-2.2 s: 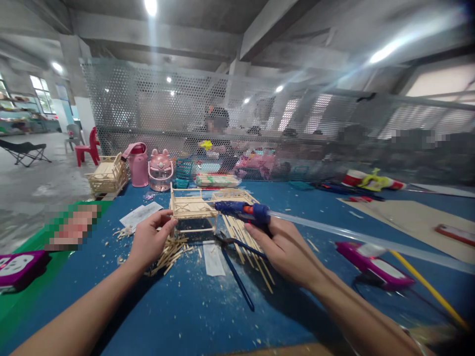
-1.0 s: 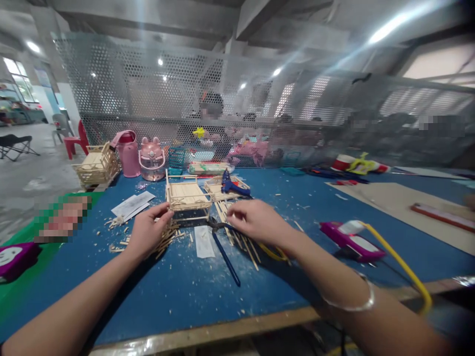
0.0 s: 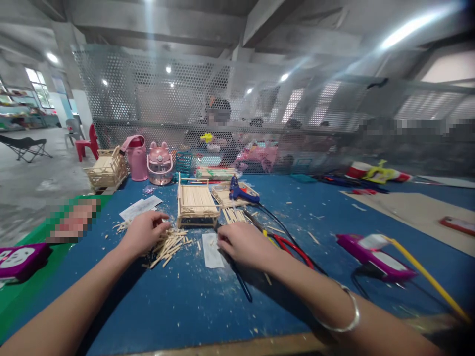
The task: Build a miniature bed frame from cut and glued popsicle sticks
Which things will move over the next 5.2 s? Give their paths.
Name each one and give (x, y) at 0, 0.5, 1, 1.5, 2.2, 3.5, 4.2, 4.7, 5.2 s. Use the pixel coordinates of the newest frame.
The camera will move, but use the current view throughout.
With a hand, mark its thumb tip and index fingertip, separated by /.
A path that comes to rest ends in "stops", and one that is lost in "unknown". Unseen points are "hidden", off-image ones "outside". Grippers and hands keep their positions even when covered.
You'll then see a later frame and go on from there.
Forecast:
miniature wooden stick bed frame: (197, 202) (197, 202) (197, 202) (197, 202) (197, 202) (205, 212) (202, 214) stops
short wooden stick piece: hidden hidden hidden (157, 219) (193, 242) (227, 205) (223, 209) stops
left hand: (167, 221)/(168, 219) (134, 220)/(138, 221) (142, 229)/(144, 236) (162, 209)/(158, 224) (196, 234)/(189, 252) (196, 228)/(192, 224) stops
right hand: (221, 242)/(223, 248) (225, 237)/(224, 244) (225, 239)/(218, 243) (206, 237)/(197, 236) (196, 242)/(194, 245) (235, 208)/(230, 213) (229, 210)/(225, 216) stops

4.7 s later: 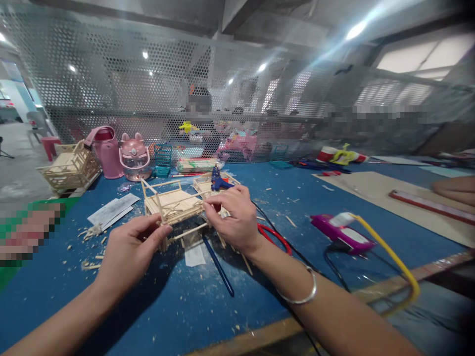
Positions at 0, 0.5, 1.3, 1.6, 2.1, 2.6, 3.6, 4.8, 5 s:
miniature wooden stick bed frame: (177, 208) (175, 208) (175, 208) (177, 205) (170, 203) (171, 204) (172, 197) stops
left hand: (169, 227)/(169, 222) (169, 227)/(168, 222) (168, 227)/(169, 221) (160, 219)/(161, 215) (146, 217)/(130, 191) (165, 223)/(172, 191) (149, 206)/(143, 203) (155, 236)/(157, 242) (170, 246)/(165, 256)
right hand: (206, 202)/(203, 209) (204, 200)/(202, 207) (200, 203)/(199, 202) (202, 206)/(207, 192) (191, 220)/(195, 220) (185, 232)/(188, 231) (195, 210)/(196, 210) (196, 207)/(196, 204) (195, 212)/(193, 210)

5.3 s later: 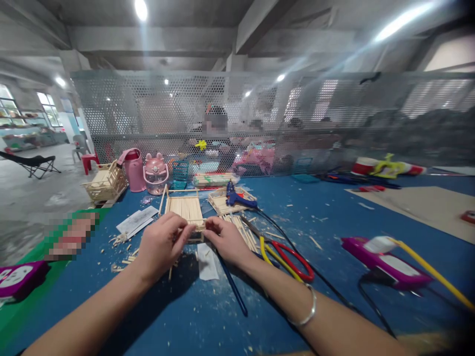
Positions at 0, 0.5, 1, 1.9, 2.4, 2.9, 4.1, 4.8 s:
long translucent glue stick: hidden hidden hidden hidden (196, 195) (193, 191) (190, 193) (205, 188)
left hand: (188, 227)/(185, 235) (169, 236)/(164, 229) (173, 234)/(169, 229) (167, 239)/(163, 236) (166, 239)/(162, 237) (166, 240)/(162, 238) (151, 228)/(154, 224) unknown
right hand: (203, 231)/(202, 232) (203, 230)/(200, 228) (210, 225)/(207, 222) (206, 211)/(203, 214) (217, 196)/(214, 193) (215, 195)/(205, 186) (209, 197)/(209, 200) (244, 182)/(245, 183)

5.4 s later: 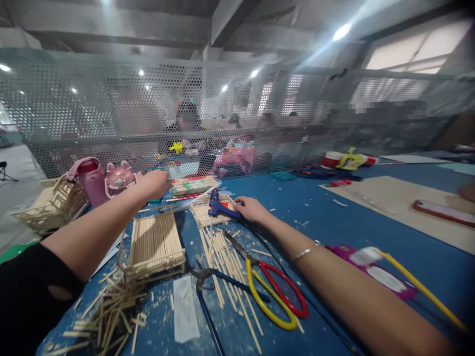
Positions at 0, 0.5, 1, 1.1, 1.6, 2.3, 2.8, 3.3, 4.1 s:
miniature wooden stick bed frame: (155, 243) (155, 243) (155, 243) (155, 243) (151, 245) (160, 256) (158, 260) (153, 261) (148, 262)
blue hot glue gun: (223, 208) (223, 208) (223, 208) (223, 208) (225, 211) (219, 225) stops
long translucent glue stick: (193, 195) (178, 204) (178, 204) (178, 204) hidden hidden hidden hidden hidden
left hand: (172, 184)/(167, 181) (144, 200)/(145, 193) (103, 256)/(102, 243) (101, 245)/(97, 234) (133, 261)/(121, 245) (140, 282)/(136, 288) (141, 287)/(137, 287) (132, 276)/(128, 282) (121, 275)/(120, 271)
right hand: (234, 203)/(234, 202) (202, 190)/(200, 195) (230, 189)/(224, 184) (235, 205)/(230, 198) (242, 224)/(233, 211) (180, 262)/(176, 246) (173, 271)/(174, 258) (178, 271)/(177, 252) (176, 275)/(177, 257)

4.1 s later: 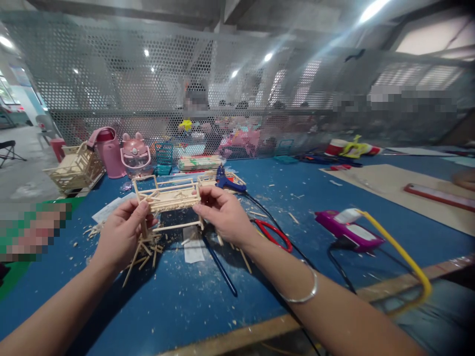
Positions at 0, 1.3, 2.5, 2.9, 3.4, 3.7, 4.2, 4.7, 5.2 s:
miniature wooden stick bed frame: (170, 203) (185, 202) (171, 194) stops
scissors with red and yellow handles: (270, 232) (270, 232) (270, 232) (270, 232) (270, 232) (254, 229) (278, 237) (199, 234) (199, 248)
short wooden stick piece: hidden hidden (191, 231) (182, 233) (171, 222) (179, 230) (177, 228) (170, 221) (171, 226)
left hand: (153, 202)/(148, 207) (165, 219)/(152, 187) (156, 210)/(150, 202) (181, 233)/(186, 233) (171, 220)/(170, 240) (179, 222)/(175, 229) (185, 230)/(181, 222) (173, 221)/(177, 232) (173, 227)/(182, 236)
right hand: (194, 207)/(194, 198) (195, 218)/(189, 215) (193, 234)/(193, 238) (184, 233)/(184, 235) (229, 218)/(236, 224) (255, 230)/(261, 232) (269, 247)/(264, 227) (187, 245)/(184, 219) (180, 267)/(178, 227)

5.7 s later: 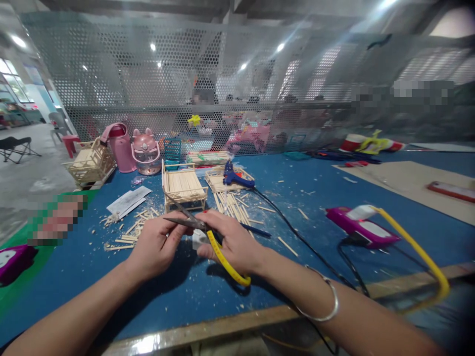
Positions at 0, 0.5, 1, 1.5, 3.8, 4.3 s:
miniature wooden stick bed frame: (183, 186) (183, 186) (183, 186) (183, 186) (192, 186) (190, 199)
scissors with red and yellow handles: (212, 239) (213, 239) (220, 220) (222, 220) (306, 239) hidden
short wooden stick piece: (186, 221) (187, 222) (199, 228) (197, 224) (218, 188) (193, 195)
left hand: (186, 223)/(198, 229) (186, 224)/(191, 237) (197, 232)/(203, 233) (199, 227)/(201, 228) (190, 180)/(190, 183) (182, 196)/(178, 196)
right hand: (195, 254)/(190, 221) (196, 265)/(192, 221) (198, 223)/(200, 215) (199, 223)/(203, 208) (218, 190)/(215, 194) (199, 196)/(194, 199)

